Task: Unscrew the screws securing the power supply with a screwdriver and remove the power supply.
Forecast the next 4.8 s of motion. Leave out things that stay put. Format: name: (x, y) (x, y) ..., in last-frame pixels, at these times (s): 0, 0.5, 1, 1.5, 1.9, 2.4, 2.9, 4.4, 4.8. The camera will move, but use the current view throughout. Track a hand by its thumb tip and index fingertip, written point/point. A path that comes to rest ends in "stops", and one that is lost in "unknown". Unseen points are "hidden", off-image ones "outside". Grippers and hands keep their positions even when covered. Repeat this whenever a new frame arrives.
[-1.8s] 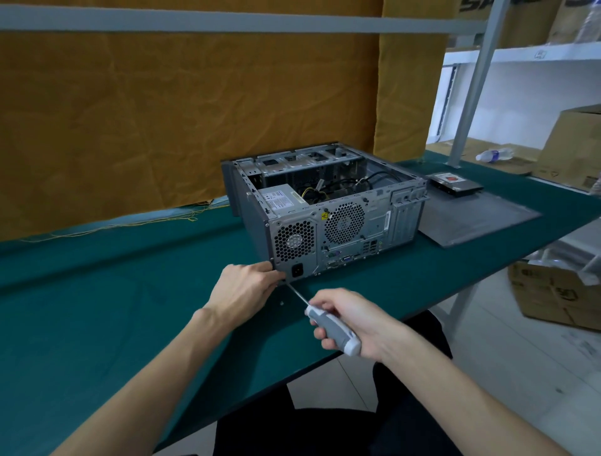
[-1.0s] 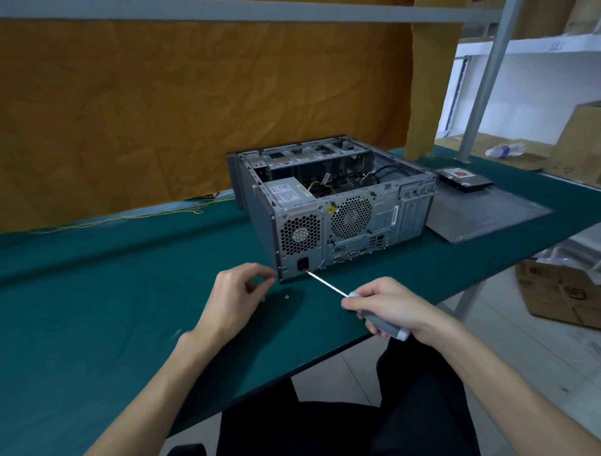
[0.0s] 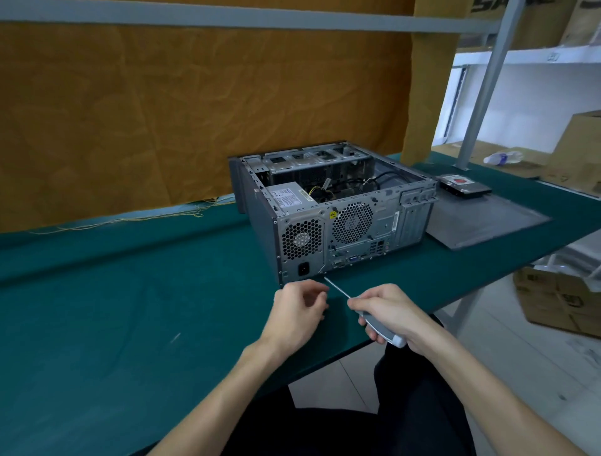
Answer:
grey and white screwdriver: (368, 318) (367, 316) (365, 309) (362, 321) (347, 301) (353, 303) (356, 306) (359, 317) (360, 314)
left hand: (320, 292)/(329, 290) (323, 296)/(336, 285) (324, 295)/(335, 283) (334, 296)/(352, 280) (334, 298)/(349, 287) (334, 296)/(350, 279) (333, 297)/(350, 279) (338, 290)/(342, 283) (337, 288)/(341, 282)
right hand: (348, 304)/(352, 310) (349, 303)/(351, 312) (349, 293)/(340, 309) (344, 297)/(350, 305) (344, 300)/(353, 296) (352, 299)/(357, 324) (354, 316)/(362, 318) (352, 302)/(348, 316) (350, 301)/(349, 312)

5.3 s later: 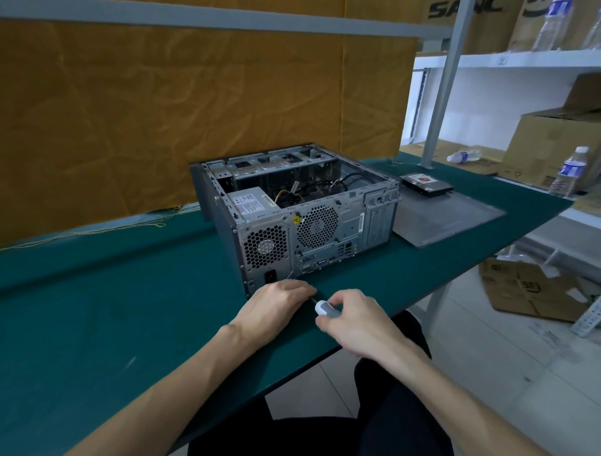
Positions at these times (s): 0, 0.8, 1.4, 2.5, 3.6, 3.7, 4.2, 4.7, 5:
grey and white screwdriver: (325, 309) (333, 306) (332, 302) (316, 306) (289, 316) (291, 327) (288, 326) stops
left hand: (304, 296)/(313, 284) (293, 289)/(294, 281) (275, 283)/(288, 279) (233, 303)/(237, 298) (253, 279)/(262, 292) (255, 278)/(264, 289) (256, 272)/(266, 282) stops
right hand: (318, 317)/(325, 318) (333, 318)/(330, 299) (332, 304)/(336, 292) (305, 316)/(313, 304) (277, 311)/(272, 320) (279, 310)/(272, 320) (278, 307)/(269, 315) (281, 304)/(272, 313) (274, 302)/(255, 319)

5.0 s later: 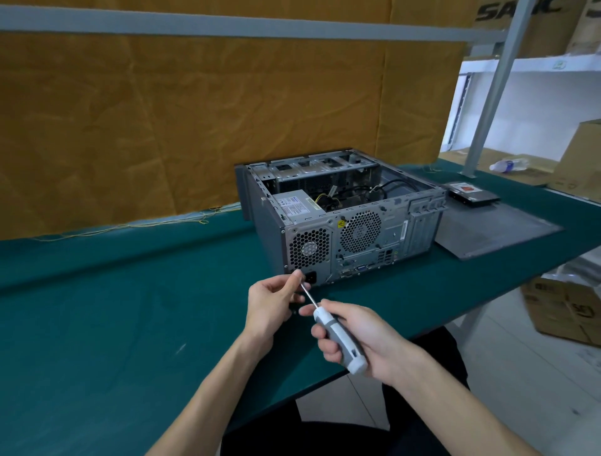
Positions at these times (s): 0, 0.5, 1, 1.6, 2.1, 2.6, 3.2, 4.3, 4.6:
grey and white screwdriver: (330, 325) (323, 331) (319, 329) (314, 340) (319, 336) (326, 336) (317, 327) (321, 325) (323, 329)
left hand: (298, 271)/(307, 284) (301, 278)/(310, 279) (304, 277)/(317, 280) (305, 285)/(317, 291) (310, 286)/(318, 292) (308, 289)/(320, 289) (307, 286)/(313, 291) (302, 274)/(306, 282) (298, 277)/(304, 278)
right hand: (317, 303)/(299, 318) (307, 304)/(295, 326) (310, 311)/(290, 335) (298, 334)/(304, 345) (297, 329)/(298, 338) (305, 316)/(294, 341) (298, 334)/(307, 339) (305, 333)/(318, 339) (316, 317)/(301, 339)

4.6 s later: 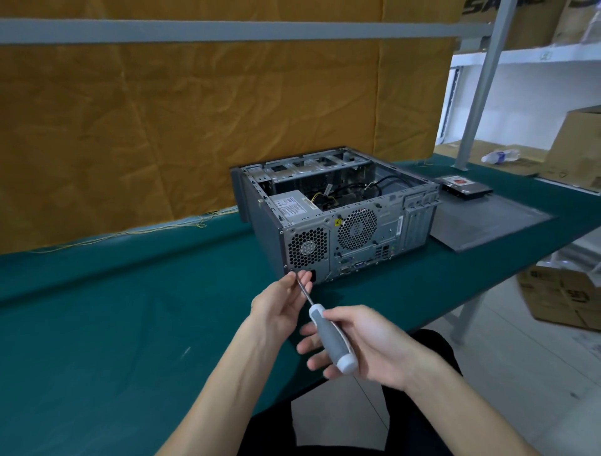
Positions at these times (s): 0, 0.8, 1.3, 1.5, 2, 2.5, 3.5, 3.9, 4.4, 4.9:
grey and white screwdriver: (325, 325) (340, 326) (363, 330) (364, 321) (369, 308) (368, 305) (368, 303) (363, 306) (364, 298) (369, 297)
left hand: (298, 276)/(304, 277) (277, 287)/(281, 290) (276, 311)/(278, 312) (278, 312)/(281, 312) (336, 276)/(344, 279) (340, 274)/(343, 270) (340, 270)/(352, 268) (342, 272)/(353, 274) (346, 268)/(353, 273) (346, 268)/(351, 268)
right hand: (318, 314)/(303, 337) (333, 336)/(335, 331) (357, 342)/(352, 331) (356, 330)/(356, 326) (358, 312)/(358, 319) (357, 309)/(358, 315) (359, 289)/(348, 306) (356, 294)/(342, 309) (359, 305)/(361, 315) (364, 297)/(366, 295)

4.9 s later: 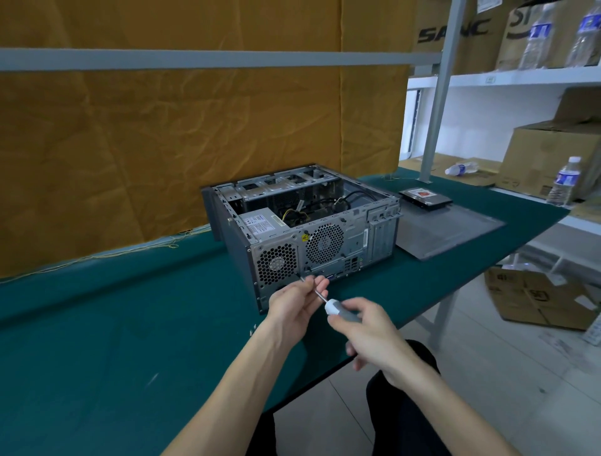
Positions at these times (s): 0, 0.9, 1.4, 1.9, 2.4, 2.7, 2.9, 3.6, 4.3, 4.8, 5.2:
grey and white screwdriver: (336, 309) (337, 319) (333, 313) (336, 313) (351, 330) (343, 328) (307, 321) (299, 316) (305, 315) (252, 308) (233, 304)
bunch of small silver screws: (253, 330) (253, 330) (253, 330) (253, 330) (253, 330) (253, 330) (253, 330) (263, 325) (241, 316) (224, 308) (203, 318)
left hand: (315, 282)/(321, 282) (309, 282)/(318, 278) (307, 278)/(314, 278) (303, 269)/(309, 273) (297, 286)/(300, 286) (246, 317)/(248, 319) (240, 335)/(244, 331) (269, 329)/(264, 323) (260, 329)/(263, 324) (233, 305)/(238, 303) (216, 311)/(220, 304)
right hand: (332, 309)/(334, 307) (334, 308)/(324, 330) (328, 322)/(336, 321) (327, 320)/(332, 301) (346, 336)/(341, 330) (335, 337)/(339, 334) (303, 330)/(305, 324) (292, 328)/(296, 326) (294, 329)/(298, 326) (229, 314)/(238, 311) (216, 317)/(218, 314)

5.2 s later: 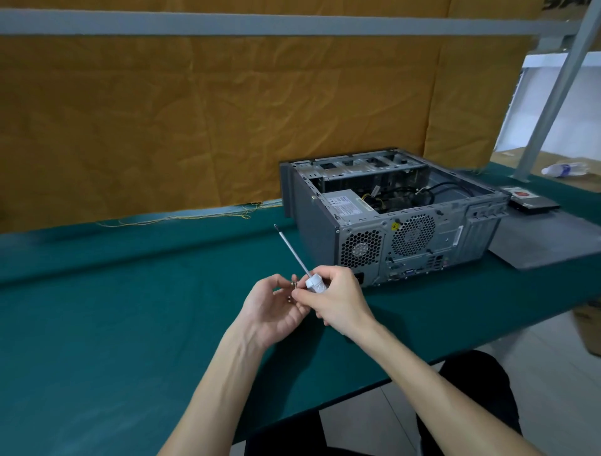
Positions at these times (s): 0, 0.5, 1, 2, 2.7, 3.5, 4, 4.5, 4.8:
grey and white screwdriver: (316, 283) (367, 251) (523, 158) (494, 195) (492, 200) (493, 207) (503, 221) (480, 207) (480, 207)
bunch of small silver screws: (291, 292) (296, 279) hidden hidden hidden (462, 188) (462, 188) hidden hidden
left hand: (298, 287)/(302, 281) (307, 266)/(321, 253) (420, 167)/(435, 158) (465, 175)/(462, 177) (460, 191)/(456, 191) (459, 170)/(462, 176) (432, 155)/(437, 159) (423, 161)/(424, 152) (423, 161)/(424, 152)
right hand: (297, 293)/(301, 291) (341, 252)/(347, 251) (499, 148)/(496, 155) (489, 198)/(492, 203) (488, 201)/(494, 207) (493, 208)/(493, 210) (483, 190)/(491, 191) (441, 190)/(443, 191) (441, 190)/(438, 190)

